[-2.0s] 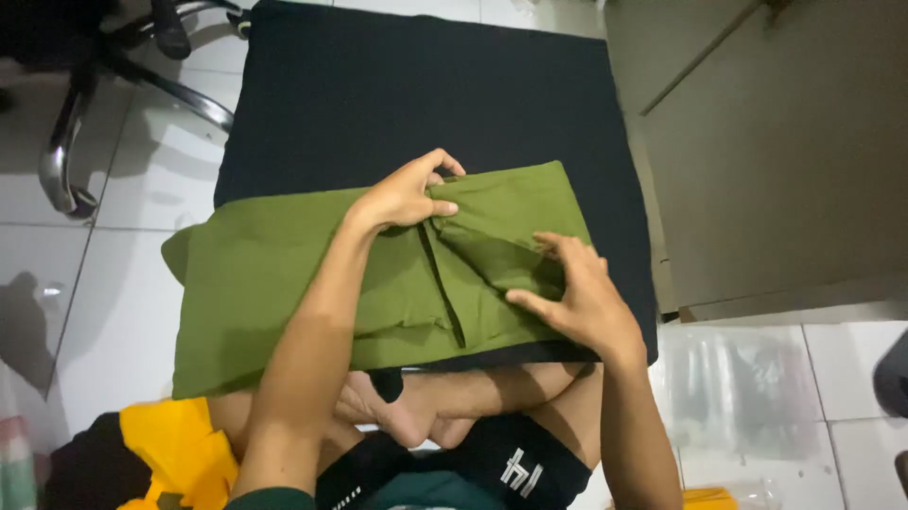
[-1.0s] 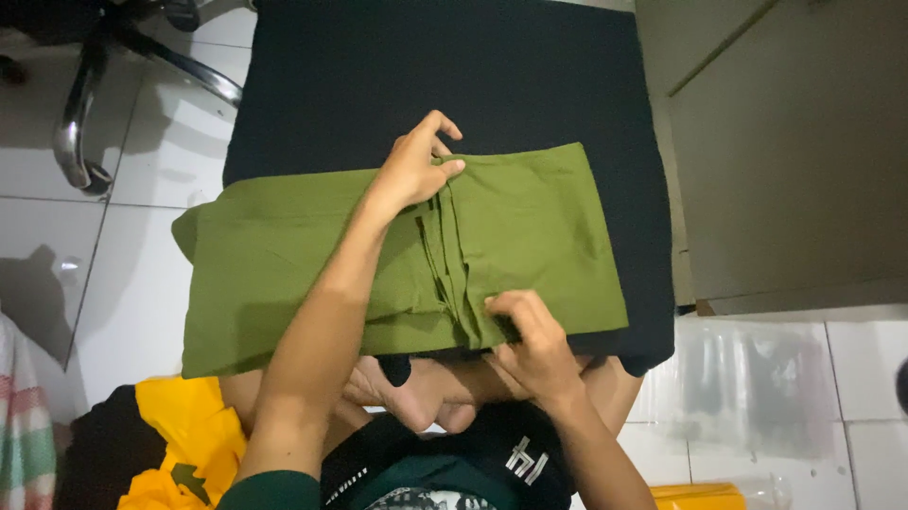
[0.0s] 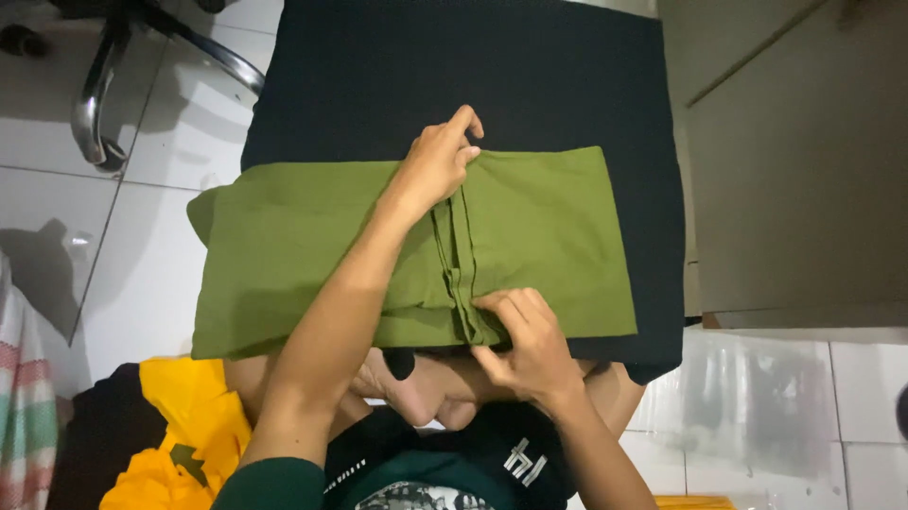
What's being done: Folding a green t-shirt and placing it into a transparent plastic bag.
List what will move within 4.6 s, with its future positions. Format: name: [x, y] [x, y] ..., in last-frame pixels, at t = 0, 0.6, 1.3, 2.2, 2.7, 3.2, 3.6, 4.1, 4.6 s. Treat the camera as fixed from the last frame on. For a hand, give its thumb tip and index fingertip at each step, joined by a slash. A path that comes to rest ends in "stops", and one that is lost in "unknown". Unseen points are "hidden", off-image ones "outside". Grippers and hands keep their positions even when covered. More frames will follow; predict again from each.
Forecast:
green t-shirt: [414, 251] [415, 251] [415, 246] [402, 249] [396, 237] [398, 241] [400, 240] [392, 238] [395, 245]
left hand: [475, 153]/[480, 135] [471, 180]/[464, 141] [467, 176]/[474, 144] [426, 183]/[424, 145] [481, 237]/[472, 191] [452, 304]/[468, 300] [453, 312]/[454, 317] [428, 318]/[434, 324] [471, 310]/[473, 265]
right hand: [481, 338]/[473, 306] [479, 327]/[488, 320] [500, 294]/[501, 276] [416, 348]/[413, 293] [523, 259]/[545, 221] [573, 311]/[570, 291] [584, 299]/[579, 299] [597, 310]/[594, 304] [590, 303]/[583, 267]

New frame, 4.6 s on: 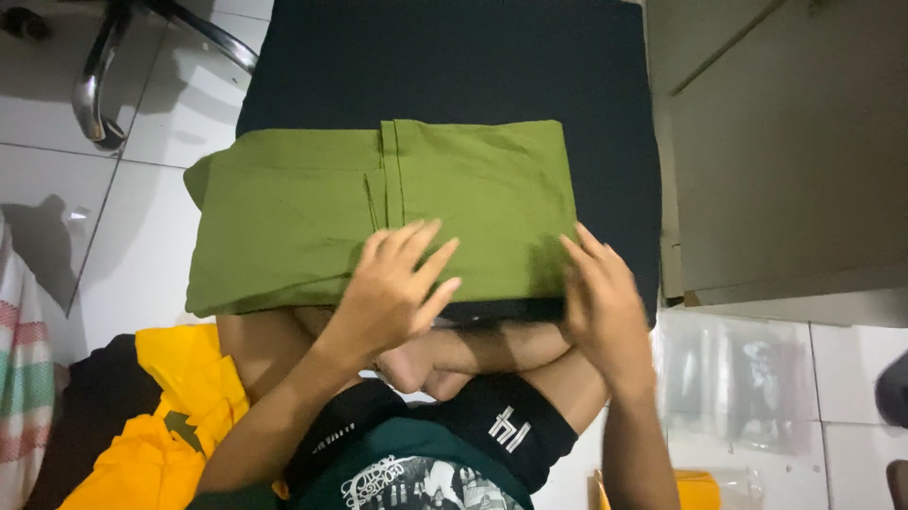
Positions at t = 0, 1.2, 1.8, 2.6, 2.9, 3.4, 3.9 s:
green t-shirt: [383, 215] [383, 215] [397, 231] stops
left hand: [458, 282]/[459, 239] [454, 224]/[437, 168] [448, 190]/[437, 154] [406, 142]/[395, 150] [412, 153]/[397, 155] [412, 149]/[396, 154] [412, 147]/[422, 117]
right hand: [572, 275]/[565, 240] [529, 193]/[544, 155] [542, 145]/[543, 131] [550, 154]/[555, 135] [550, 149]/[553, 138] [548, 146]/[563, 153] [541, 145]/[554, 119]

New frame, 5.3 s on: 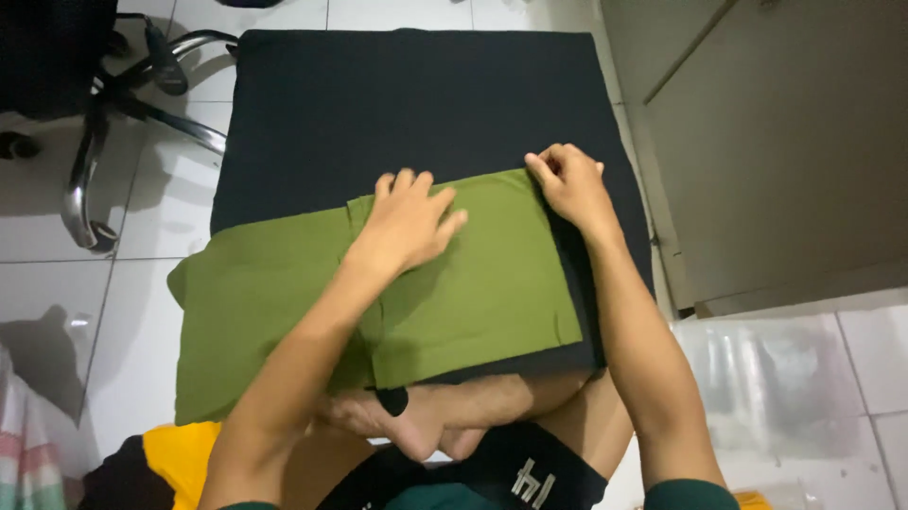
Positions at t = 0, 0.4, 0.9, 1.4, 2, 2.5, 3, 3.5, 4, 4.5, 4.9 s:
green t-shirt: [369, 297] [363, 302] [361, 294] [361, 294] [361, 294] [373, 291] [368, 284] [365, 284] [364, 276] stops
left hand: [459, 219]/[446, 205] [506, 190]/[507, 168] [512, 188]/[533, 167] [524, 207]/[528, 172] [366, 166]/[345, 169] [396, 249]/[382, 243] [368, 251]/[343, 226] [364, 267]/[339, 233] [424, 260]/[399, 212] stops
right hand: [529, 162]/[540, 171] [524, 180]/[530, 181] [544, 231]/[528, 208] [562, 323]/[565, 303] [581, 321]/[581, 298] [581, 322]/[580, 301] [565, 321]/[577, 294] [542, 312]/[559, 283] [467, 279]/[467, 235] [478, 181]/[506, 148] [503, 217]/[550, 199]

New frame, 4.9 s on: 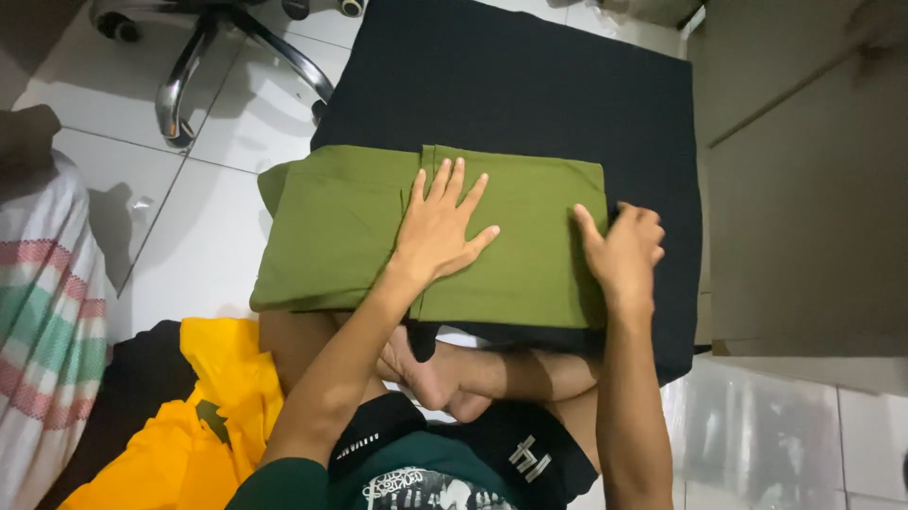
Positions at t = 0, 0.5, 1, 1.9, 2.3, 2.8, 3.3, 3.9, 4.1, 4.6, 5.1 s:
green t-shirt: [430, 234] [478, 222] [497, 245] [503, 248] stops
left hand: [498, 228]/[482, 180] [512, 203]/[496, 135] [523, 233]/[515, 190] [556, 233]/[564, 193] [551, 236]/[555, 202] [552, 235]/[558, 201] [552, 234]/[559, 200] [534, 219]/[524, 201] [531, 215]/[513, 196] [530, 222]/[539, 199] [544, 231]/[536, 214]
right hand: [576, 213]/[621, 209] [679, 169]/[710, 160] [666, 239]/[701, 236] [541, 260]/[568, 219] [655, 215]/[680, 190] [611, 204]/[634, 183] [617, 284]/[656, 259] [633, 267]/[682, 247] [660, 251]/[692, 251] [695, 250]/[696, 252] [671, 248]/[685, 257]

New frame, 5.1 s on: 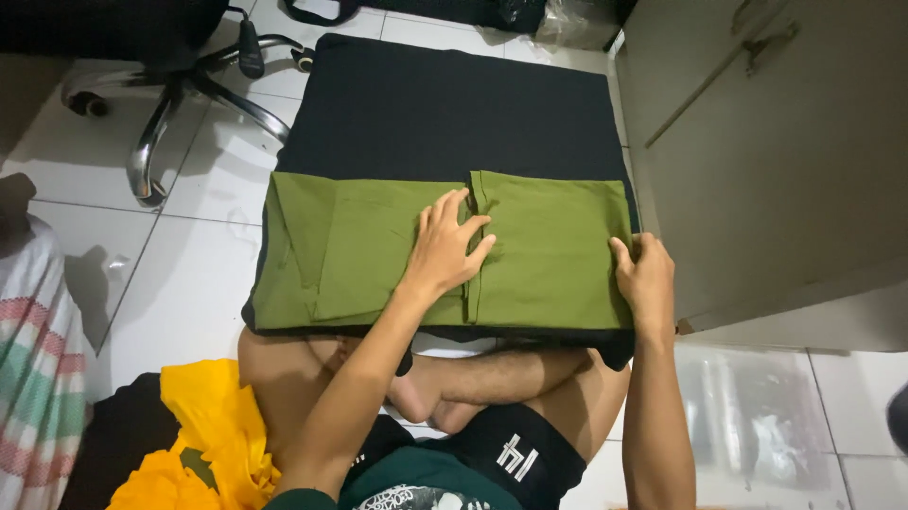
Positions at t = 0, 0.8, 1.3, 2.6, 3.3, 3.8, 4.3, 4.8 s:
left hand: [491, 236]/[484, 222] [512, 238]/[493, 193] [515, 230]/[496, 187] [270, 163]/[242, 151] [311, 155]/[287, 147] [303, 167]/[286, 157] stops
right hand: [613, 241]/[628, 249] [583, 219]/[609, 200] [574, 191]/[601, 178] [571, 302]/[592, 271] [300, 384]/[303, 322] [298, 322]/[316, 255] [325, 331]/[339, 269] [337, 336]/[354, 268]

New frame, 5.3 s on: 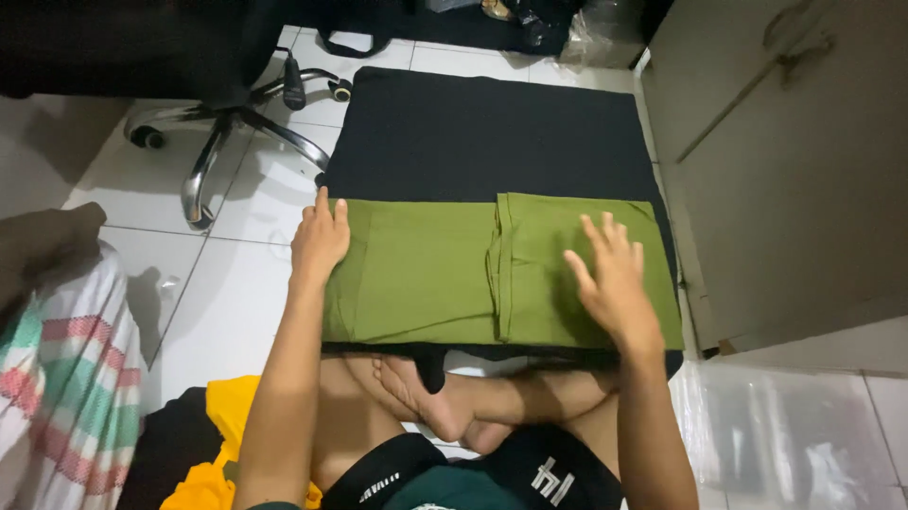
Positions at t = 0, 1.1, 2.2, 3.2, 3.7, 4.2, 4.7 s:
green t-shirt: [497, 272] [497, 272] [479, 263] [469, 265] [465, 255] [382, 252] [405, 245]
left hand: [338, 202]/[323, 194] [550, 269]/[536, 226] [545, 270]/[533, 228] [545, 271]/[532, 229] [499, 241]/[498, 237] [509, 268]/[497, 218] [350, 194]/[345, 194]
right hand: [566, 255]/[583, 218] [599, 218]/[627, 200] [635, 206]/[642, 201] [625, 262]/[661, 277] [636, 235]/[655, 235] [472, 212]/[474, 190] [328, 274]/[336, 253]

